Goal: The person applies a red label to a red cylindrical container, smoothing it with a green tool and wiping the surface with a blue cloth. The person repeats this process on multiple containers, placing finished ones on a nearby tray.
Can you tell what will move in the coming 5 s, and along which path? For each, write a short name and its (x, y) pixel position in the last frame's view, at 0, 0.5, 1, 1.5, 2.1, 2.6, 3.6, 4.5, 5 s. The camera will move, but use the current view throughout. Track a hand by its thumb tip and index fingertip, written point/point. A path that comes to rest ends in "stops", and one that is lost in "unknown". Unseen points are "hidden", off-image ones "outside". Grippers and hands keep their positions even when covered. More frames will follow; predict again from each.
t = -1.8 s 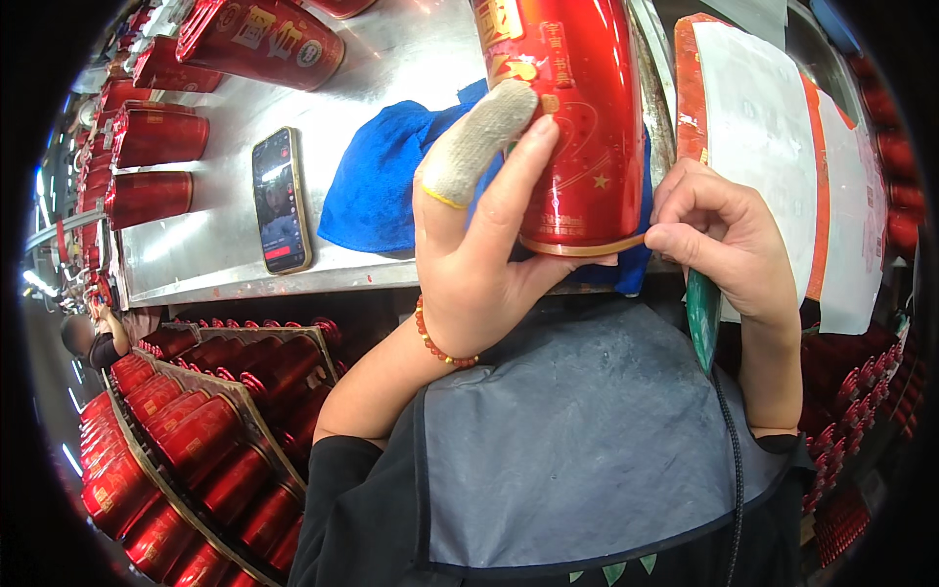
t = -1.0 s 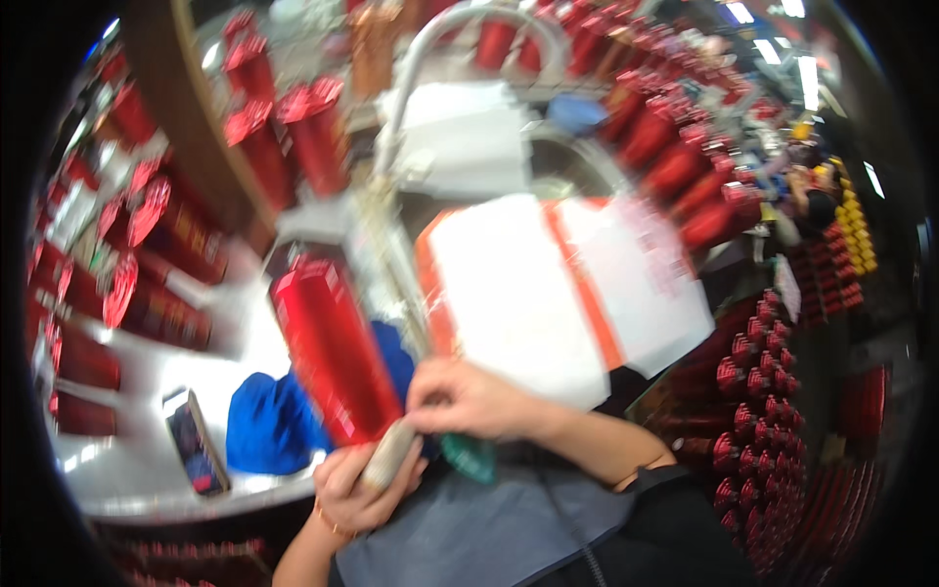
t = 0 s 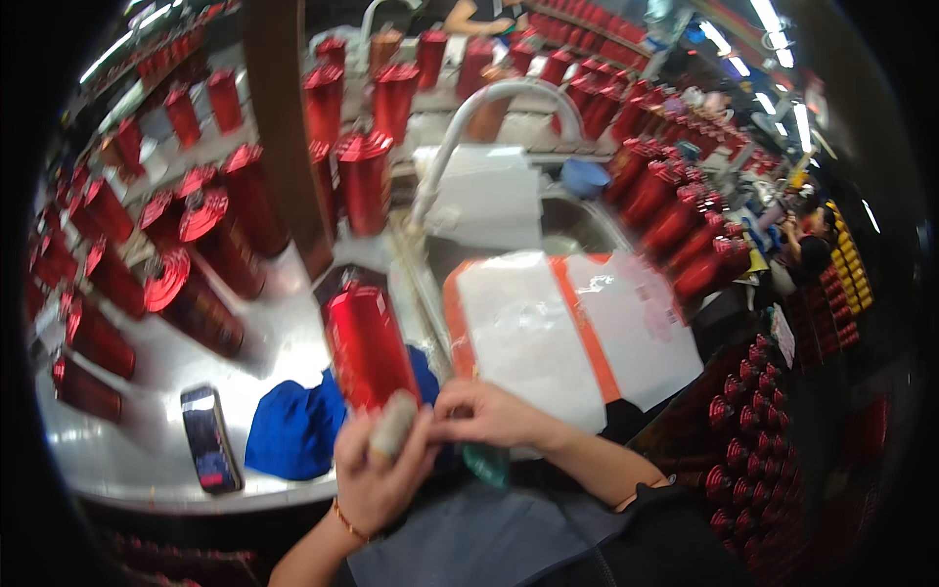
red metallic bottle: (370, 349) (384, 362) (381, 356) (380, 367) (380, 369) (379, 373) (375, 372) (357, 370) (365, 370)
green scraper tool: (486, 464) (501, 460) (500, 461) (504, 461) (511, 454) (494, 460) (492, 461) (460, 473) (442, 349)
left hand: (424, 451)/(424, 417) (414, 456)/(368, 407) (433, 464)/(444, 450) (405, 443)/(364, 388) (409, 444)/(344, 381) (409, 447)/(341, 376) (416, 446)/(343, 380) (364, 479)/(381, 470) (380, 483)/(396, 469)
right hand: (430, 435)/(438, 428) (443, 432)/(457, 430) (444, 429)/(457, 429) (446, 431)/(461, 429) (456, 419)/(466, 416) (433, 433)/(421, 389) (433, 441)/(420, 388) (406, 453)/(398, 396) (374, 345)/(364, 330)

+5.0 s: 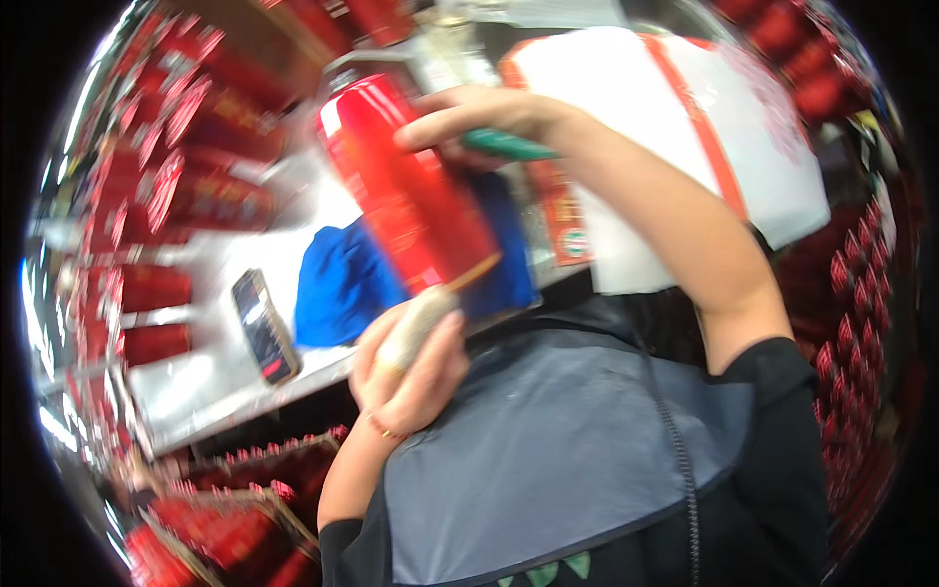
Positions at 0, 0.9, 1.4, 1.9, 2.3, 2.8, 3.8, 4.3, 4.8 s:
red metallic bottle: (405, 188) (413, 176) (410, 184) (407, 188) (405, 189) (410, 189) (420, 190) stops
green scraper tool: (508, 145) (518, 116) (502, 135) (494, 144) (483, 157) (584, 216) (601, 294) (587, 304) (593, 299)
left hand: (442, 332)/(454, 312) (463, 321)/(466, 301) (462, 325)/(466, 302) (462, 328)/(466, 304) (465, 327)/(470, 302) (471, 283)/(379, 223) (468, 289)/(379, 228) (460, 286)/(382, 228) (460, 283)/(385, 224)
right hand: (404, 151)/(410, 145) (400, 141)/(415, 123) (363, 176)/(379, 124) (339, 164)/(379, 124) (343, 176)/(372, 127) (461, 173)/(458, 120) (500, 247)/(486, 193) (489, 265)/(479, 193) (494, 260)/(483, 192)

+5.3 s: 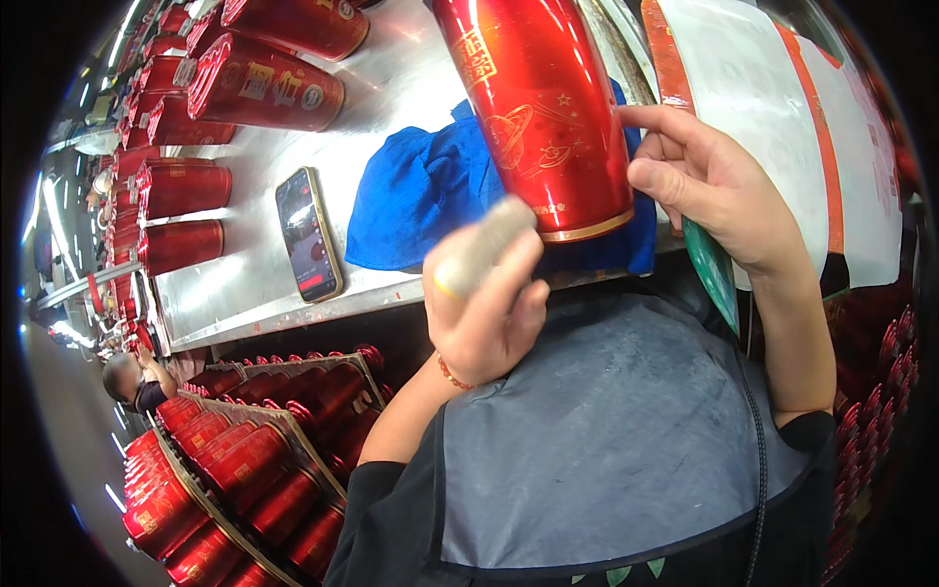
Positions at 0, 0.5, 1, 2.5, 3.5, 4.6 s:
red metallic bottle: (540, 109) (532, 102) (540, 107) (542, 105) (564, 93) (537, 104)
left hand: (544, 276)/(531, 227) (595, 269)/(613, 236) (582, 240)/(475, 124) unknown
right hand: (619, 177)/(604, 126) (610, 172)/(589, 124) (616, 193)/(604, 122) (615, 193)/(603, 117) (641, 187)/(628, 116) (622, 193)/(600, 118)

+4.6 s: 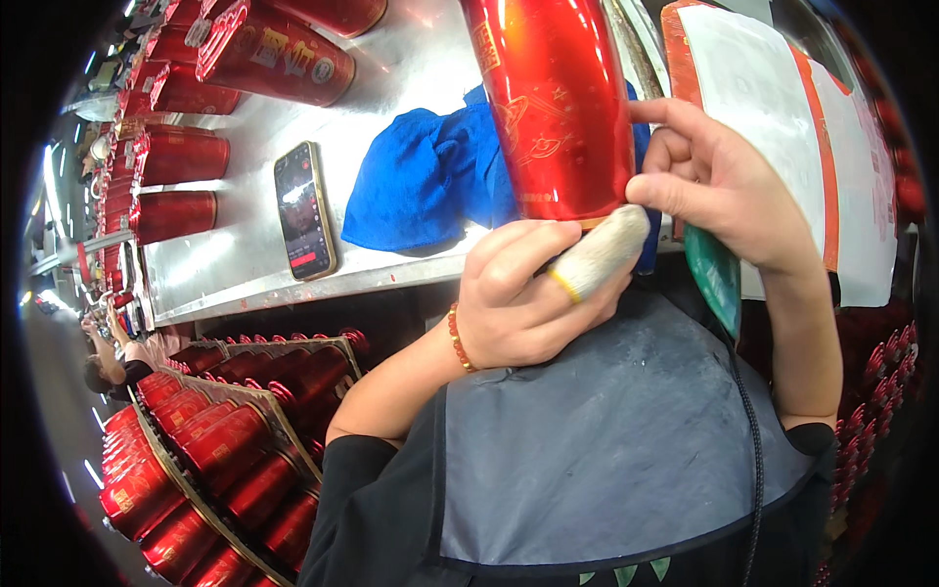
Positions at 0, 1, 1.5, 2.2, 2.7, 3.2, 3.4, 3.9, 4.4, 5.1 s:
red metallic bottle: (555, 95) (554, 94) (552, 99) (555, 90) (551, 88) (544, 81) (551, 90) (558, 87) (518, 86) (846, 390)
green scraper tool: (714, 276) (679, 77) (664, 105) (684, 64) (660, 60) (717, 55) (699, 63) (672, 89) (613, 8) (817, 504)
left hand: (589, 270)/(631, 264) (550, 272)/(565, 250) (553, 277)/(568, 254) (555, 278)/(575, 250) (558, 279)/(579, 251) (576, 204)/(583, 126) (559, 226)/(535, 165) (602, 258)/(620, 246) (527, 213)/(437, 103) (610, 383)/(648, 216)
right hand: (631, 190)/(614, 116) (523, 32)/(513, 16) (510, 67)/(502, 17) (540, 7)/(542, 30) (506, 12)/(525, 21) outside outside/(563, 30) (480, 1)/(501, 7) outside (875, 429)/(878, 425)

